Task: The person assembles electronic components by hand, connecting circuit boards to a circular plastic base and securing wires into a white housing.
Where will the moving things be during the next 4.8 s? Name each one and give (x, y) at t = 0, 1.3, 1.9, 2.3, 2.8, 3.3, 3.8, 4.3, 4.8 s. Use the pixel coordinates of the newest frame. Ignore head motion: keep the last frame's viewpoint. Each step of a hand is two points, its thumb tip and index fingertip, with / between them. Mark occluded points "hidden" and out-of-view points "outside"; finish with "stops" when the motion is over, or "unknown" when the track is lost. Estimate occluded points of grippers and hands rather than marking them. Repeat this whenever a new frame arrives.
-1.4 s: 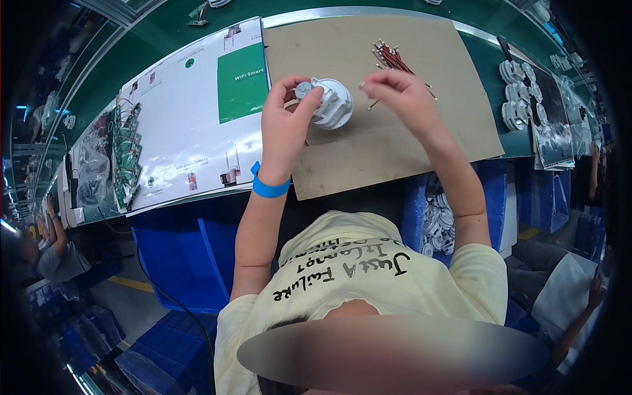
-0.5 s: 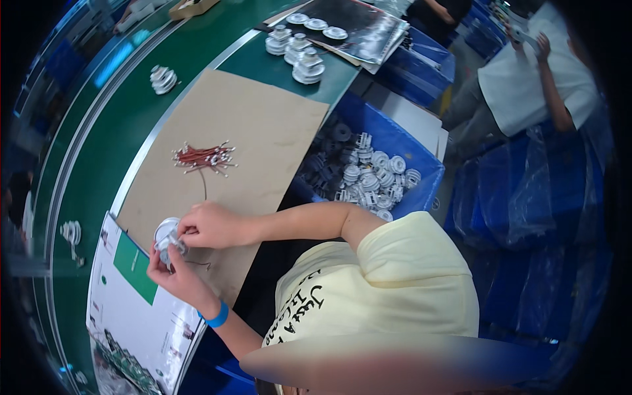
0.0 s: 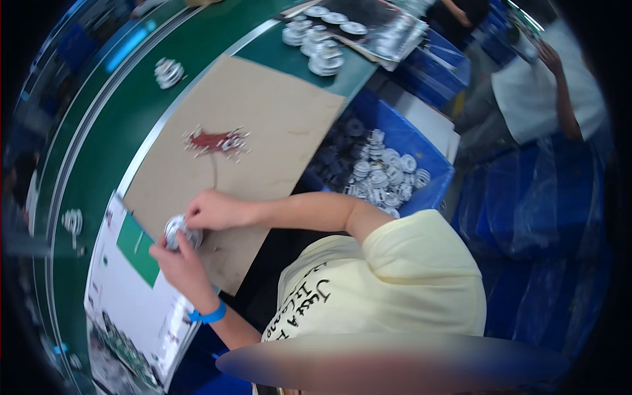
white round plastic base with motor: (182, 234) (181, 235) (180, 231) (179, 233) (183, 240) (181, 247) stops
white round plastic base with motor: (169, 73) hidden (125, 118) (171, 75) (285, 57) (271, 65) stops
wired pair of green circuit boards: hidden hidden hidden hidden hidden hidden hidden (123, 316) (169, 305)
left hand: (178, 230)/(167, 239) (164, 240)/(155, 249) (161, 236)/(151, 238) (157, 235)/(146, 238) (165, 258)/(140, 252) (106, 332)/(99, 333) (90, 311)/(90, 311) (104, 326)/(99, 316) (126, 297)/(121, 286)
right hand: (191, 224)/(192, 222) (175, 235)/(182, 237) (116, 117)/(119, 95) (161, 74)/(162, 58) (270, 45)/(275, 24) (167, 212)/(143, 203) (185, 210)/(166, 199) (158, 314)/(128, 310) (233, 263)/(200, 222)

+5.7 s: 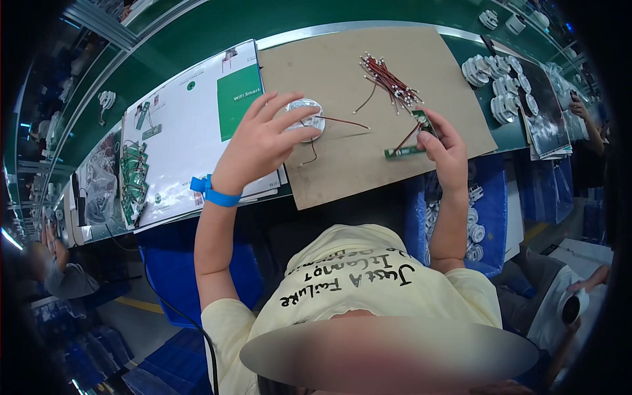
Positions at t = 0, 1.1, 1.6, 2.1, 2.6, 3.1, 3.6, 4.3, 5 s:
white round plastic base with motor: (305, 118) (306, 116) (306, 116) (306, 116) (306, 116) (306, 116) (312, 108) (306, 94) (309, 103)
white round plastic base with motor: (489, 19) (489, 19) (489, 19) (489, 19) (489, 19) (489, 19) (489, 19) outside (453, 61)
wired pair of green circuit boards: (417, 136) (372, 113) (362, 118) (363, 121) (356, 113) (360, 107) (362, 136) stops
red wire with white connectors: (345, 121) (354, 120) hidden hidden hidden hidden (332, 130) stops
left hand: (294, 136)/(313, 127) (361, 115)/(359, 113) (357, 124)/(354, 127) (358, 128)/(363, 129) (364, 116)/(361, 120) (378, 122)/(380, 113) (306, 116)/(328, 101) (306, 105)/(314, 88) (296, 129)/(311, 114)
right hand: (424, 132)/(419, 110) (392, 125)/(391, 102) (366, 132)/(364, 108) (368, 137)/(363, 113) (379, 125)/(375, 106) (394, 126)/(391, 107) (421, 116)/(415, 76) outside (404, 112)/(396, 92)

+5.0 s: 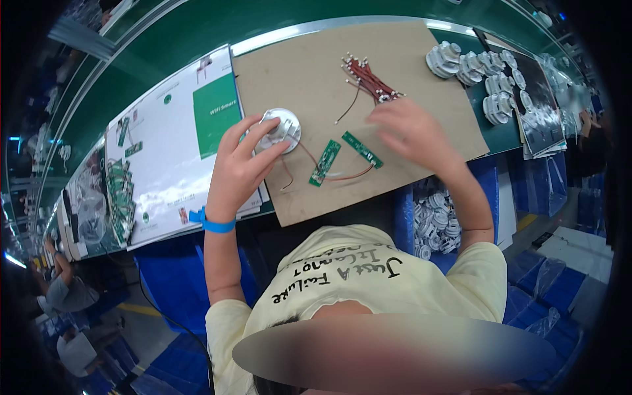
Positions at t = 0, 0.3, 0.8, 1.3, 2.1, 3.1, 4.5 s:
white round plastic base with motor: (279, 130) (269, 154) stops
wired pair of green circuit boards: (343, 158) (343, 158) (340, 147) (338, 136) (353, 151) (337, 167) (334, 182)
left hand: (269, 156)/(283, 142) (283, 178)/(297, 170) (284, 197)/(292, 190) (278, 187)/(303, 174) (325, 167)/(341, 138) (328, 178)/(326, 172) (328, 179)/(324, 176)
right hand: (386, 128)/(378, 108) (386, 171)/(381, 140) (318, 191)/(332, 175) (329, 170)/(344, 157) (363, 170)/(368, 148) (343, 181)/(346, 164) (341, 185)/(337, 168)

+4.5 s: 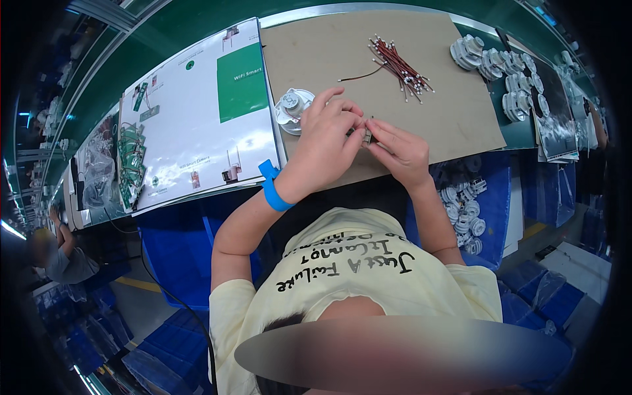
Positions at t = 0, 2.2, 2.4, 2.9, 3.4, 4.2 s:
white round plastic base with motor: (467, 52) (467, 52) (467, 52) (454, 44) (319, 118) (314, 118)
wired pair of green circuit boards: (365, 135) outside stops
red wire with white connectors: (363, 75) (333, 55) (368, 28) (365, 46) (361, 70) (290, 104)
left hand: (358, 132)/(355, 130) (276, 132)/(276, 120) (283, 135)/(284, 125) (286, 135)/(286, 118) (321, 121)/(305, 93) (284, 110)/(286, 97)
right hand: (369, 143)/(368, 123) (355, 67)/(349, 60) (376, 50)/(376, 43) (459, 45)/(465, 27) (360, 95)/(344, 79) (322, 112)/(323, 103)

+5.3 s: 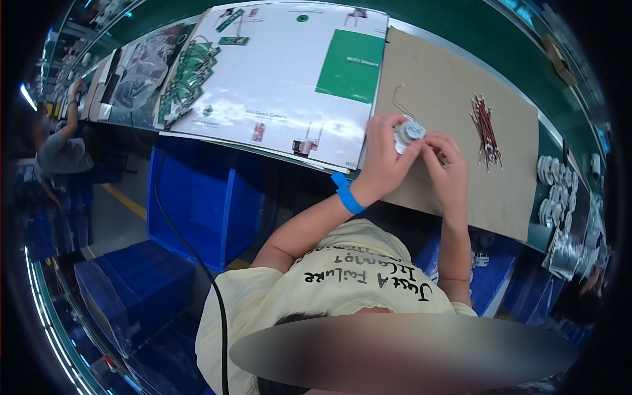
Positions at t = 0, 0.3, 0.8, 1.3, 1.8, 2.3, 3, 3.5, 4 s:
wired pair of green circuit boards: (232, 29) (232, 29) (232, 29) (279, 44) (455, 123) (456, 140) (457, 147) stops
red wire with white connectors: hidden hidden (423, 155) (423, 155) (448, 169) (470, 181) hidden hidden hidden
left hand: (417, 142)/(402, 117) (421, 143)/(407, 115) (409, 146)/(393, 117) (408, 151)/(394, 111) (444, 180)/(448, 175) (466, 185)/(469, 182) (469, 164)/(467, 163) (465, 162)/(461, 161) (465, 166)/(458, 169)
right hand: (426, 146)/(428, 141) (425, 142)/(425, 138) (341, 27)/(340, 8) (287, 35)/(286, 29) (474, 145)/(472, 129) (483, 165)/(484, 147) (475, 175)/(485, 150) (471, 170)/(479, 153) (468, 173)/(475, 153)

